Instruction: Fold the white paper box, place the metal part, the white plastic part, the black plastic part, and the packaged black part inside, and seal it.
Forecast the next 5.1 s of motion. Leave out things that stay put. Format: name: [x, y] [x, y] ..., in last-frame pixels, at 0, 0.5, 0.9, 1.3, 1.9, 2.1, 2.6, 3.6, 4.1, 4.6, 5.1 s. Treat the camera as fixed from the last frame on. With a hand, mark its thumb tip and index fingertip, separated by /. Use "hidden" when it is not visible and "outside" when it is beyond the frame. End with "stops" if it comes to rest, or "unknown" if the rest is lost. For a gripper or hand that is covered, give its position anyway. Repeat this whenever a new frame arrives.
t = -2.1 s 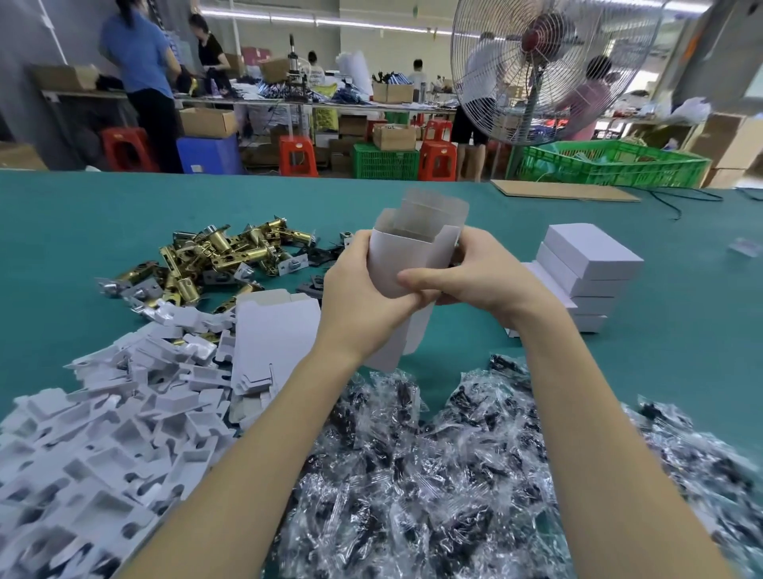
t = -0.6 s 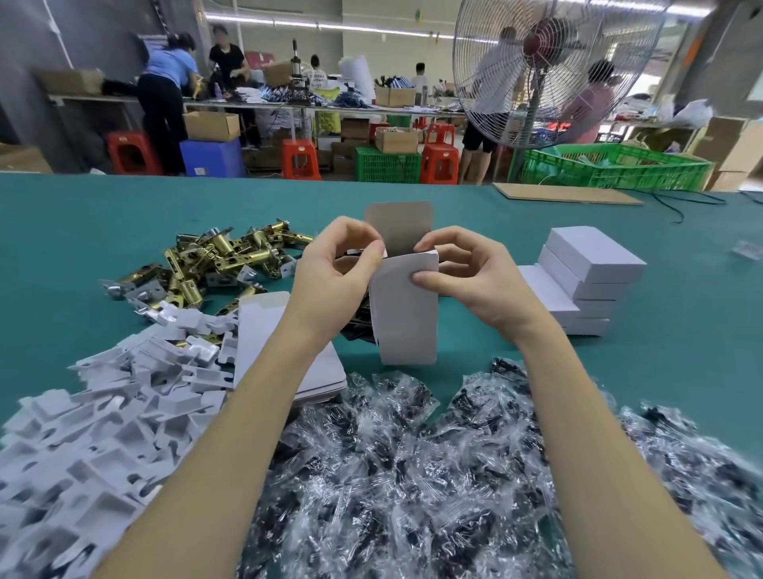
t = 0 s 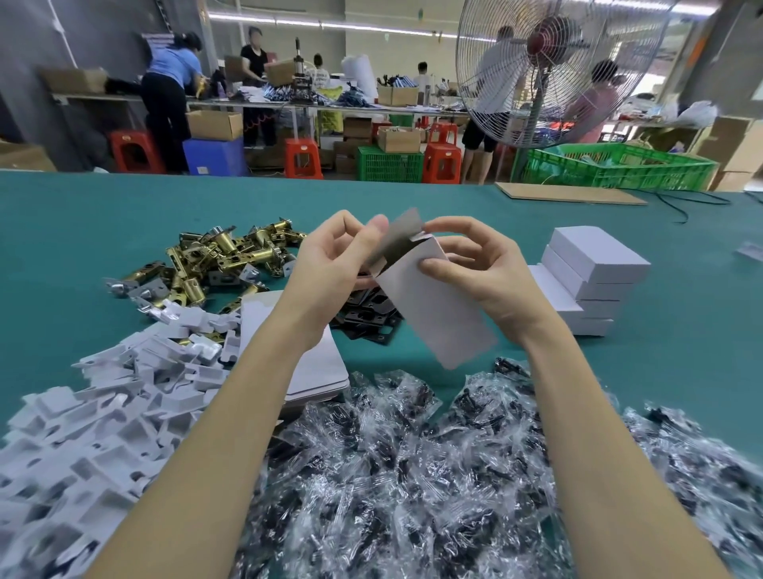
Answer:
white paper box: [433, 298] [441, 306] [446, 307] [445, 308] [446, 309] [448, 311] [442, 309] [419, 294] [407, 301] stops
left hand: [383, 223]/[365, 253] [396, 246]/[408, 228] [394, 244]/[409, 233] [390, 248]/[403, 238] [402, 258]/[413, 237] [402, 259]/[415, 233] [396, 251]/[415, 236] [368, 278]/[371, 289] [343, 264]/[331, 262] [281, 249]/[286, 255] [293, 235]/[281, 238]
right hand: [421, 263]/[424, 230] [433, 247]/[435, 237] [433, 239]/[434, 238] [425, 240]/[427, 241] [437, 239]/[422, 231] [439, 240]/[424, 236] [436, 238]/[423, 232] [402, 306]/[411, 299] [391, 309]/[400, 302] stops

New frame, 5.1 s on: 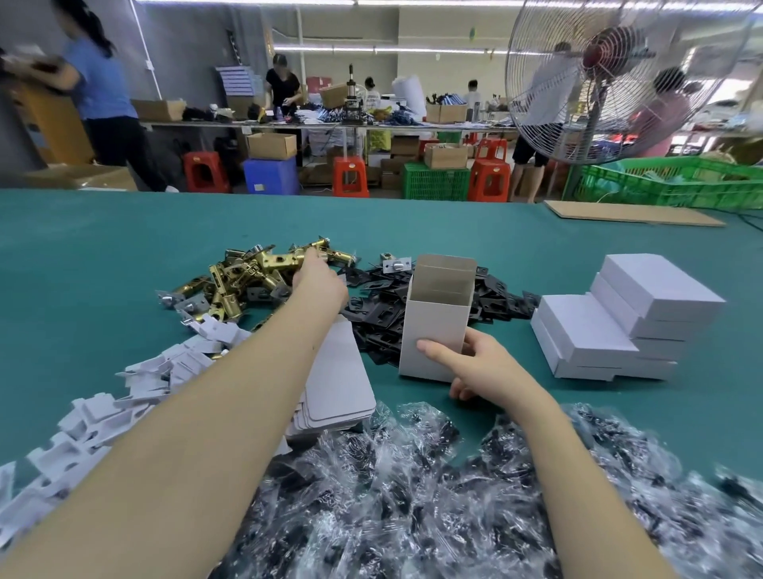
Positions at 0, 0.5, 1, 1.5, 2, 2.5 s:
white paper box: [436, 328] [438, 336] [435, 342] [430, 339] [433, 344] [434, 356]
brass metal latch: [292, 259] [436, 224] [451, 265] [476, 275] [476, 291] [439, 286]
left hand: [326, 256]/[314, 258] [456, 242]/[454, 249] [462, 292]/[455, 275] [449, 325]/[433, 284] [452, 326]/[444, 294] [450, 341]/[442, 292]
right hand: [420, 335]/[428, 328] [432, 313]/[445, 298] [439, 254]/[446, 235] [469, 243]/[485, 238] [502, 240]/[506, 236] [413, 279]/[437, 281]

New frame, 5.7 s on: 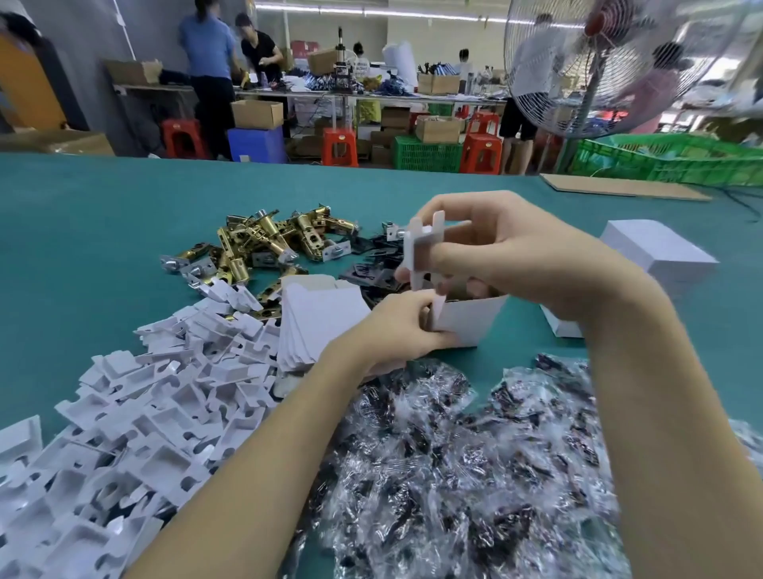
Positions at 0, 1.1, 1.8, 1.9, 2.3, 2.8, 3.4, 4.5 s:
white paper box: [465, 319] [443, 294] [421, 261] [425, 264] [435, 277] [433, 276] [427, 273] [426, 270]
white plastic part: [423, 251] [463, 265] hidden hidden hidden hidden hidden hidden
black plastic plate: hidden hidden hidden [461, 316] [466, 326] [445, 346] [443, 351] [495, 319]
left hand: [459, 336]/[457, 320] [438, 319]/[445, 296] [434, 288]/[429, 269] [436, 292]/[432, 269] [442, 309]/[441, 279] [441, 307]/[438, 281] [438, 301]/[432, 277] [436, 295]/[431, 283]
right hand: [411, 258]/[414, 257] [463, 260]/[459, 256] [460, 325]/[451, 299] [456, 326]/[451, 316] [457, 331]/[464, 321] [453, 323]/[464, 312] [442, 363]/[449, 345] [508, 314]/[498, 305]

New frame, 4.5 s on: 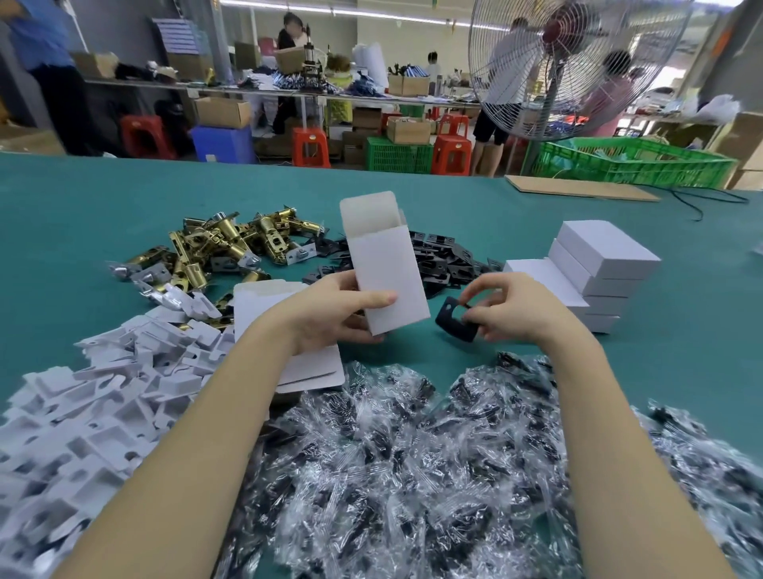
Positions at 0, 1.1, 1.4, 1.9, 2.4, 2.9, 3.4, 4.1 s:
white paper box: [387, 272] [417, 307] [400, 276] [398, 272] [406, 288] [407, 275] [414, 306] [410, 311]
black part in clear bag: hidden hidden hidden [469, 375] [418, 260] hidden hidden hidden
left hand: [397, 297]/[393, 285] [415, 332]/[420, 308] [407, 307]/[401, 280] [401, 311]/[399, 289] [400, 314]/[404, 293] [400, 313]/[407, 284] [411, 335]/[415, 294] [402, 270]/[401, 250]
right hand: [469, 313]/[460, 305] [417, 249]/[435, 276] [455, 233]/[461, 240] [455, 370]/[464, 355] [419, 244]/[412, 238] [446, 201]/[440, 196] [438, 257]/[421, 281] [426, 268]/[410, 269]

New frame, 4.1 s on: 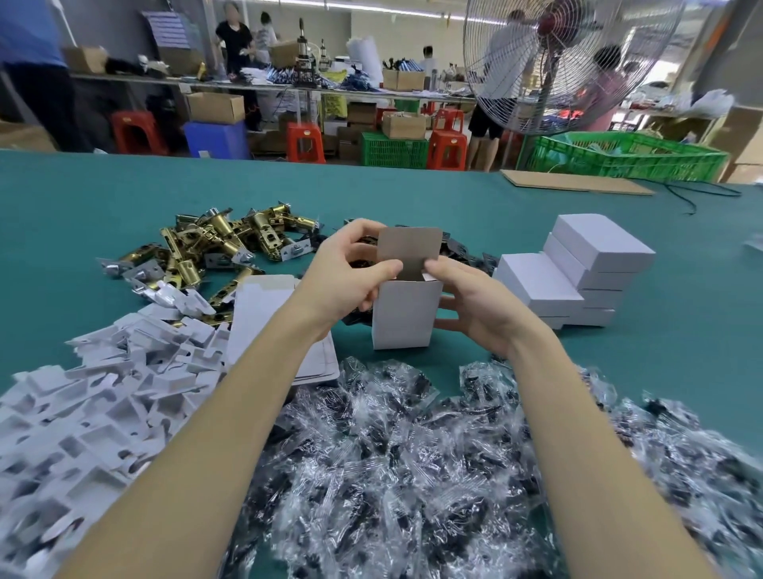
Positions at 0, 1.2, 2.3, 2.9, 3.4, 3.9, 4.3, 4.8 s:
white paper box: [405, 306] [406, 307] [442, 288] [519, 228] [569, 263] [550, 263] stops
white paper box: [269, 318] [269, 318] [269, 318] [269, 318] [269, 318] [269, 318] [269, 318] [286, 327]
left hand: [396, 265]/[395, 245] [401, 265]/[414, 251] [423, 283]/[424, 290] [487, 222]/[487, 241] [537, 258]/[518, 267] [432, 280]/[427, 291] [432, 336]/[421, 342] unknown
right hand: [420, 263]/[405, 264] [424, 262]/[415, 252] [465, 251]/[445, 258] [437, 296]/[431, 312] unknown

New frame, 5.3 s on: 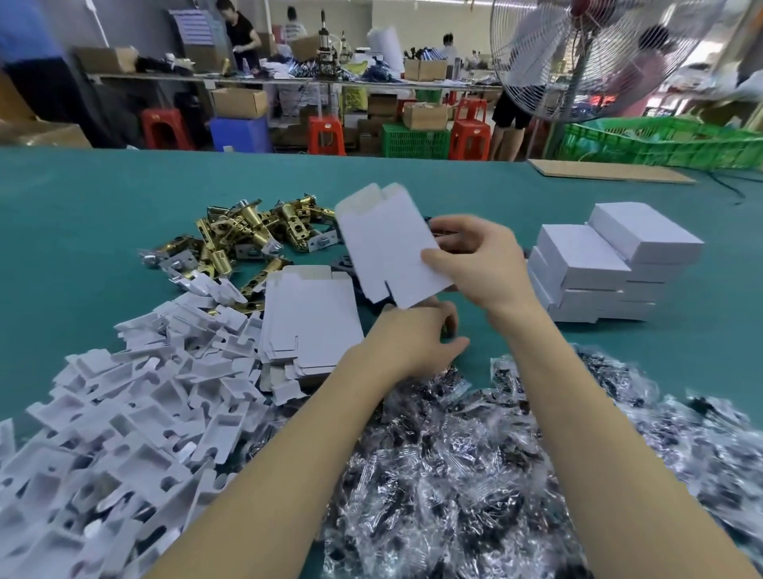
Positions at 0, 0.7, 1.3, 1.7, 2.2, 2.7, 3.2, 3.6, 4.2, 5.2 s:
white paper box: [391, 246] [452, 241] [465, 252] [477, 243] [458, 270] [447, 253] [446, 260] [444, 276] [449, 282] [481, 278]
left hand: [462, 331]/[446, 325] [490, 295]/[416, 220] [501, 300]/[434, 217] [485, 291]/[463, 224] [481, 291]/[458, 240] [434, 253]/[429, 226] [430, 233]/[421, 189] [421, 209]/[415, 224] [441, 203]/[431, 225] [443, 224]/[452, 216]
right hand: [430, 254]/[429, 226] [462, 283]/[456, 271] [477, 227]/[479, 250] [509, 225]/[503, 238] [462, 267]/[461, 244] [456, 225]/[498, 186] [456, 232]/[482, 207] [446, 253]/[469, 228] [477, 243]/[481, 224] [490, 206]/[493, 211]

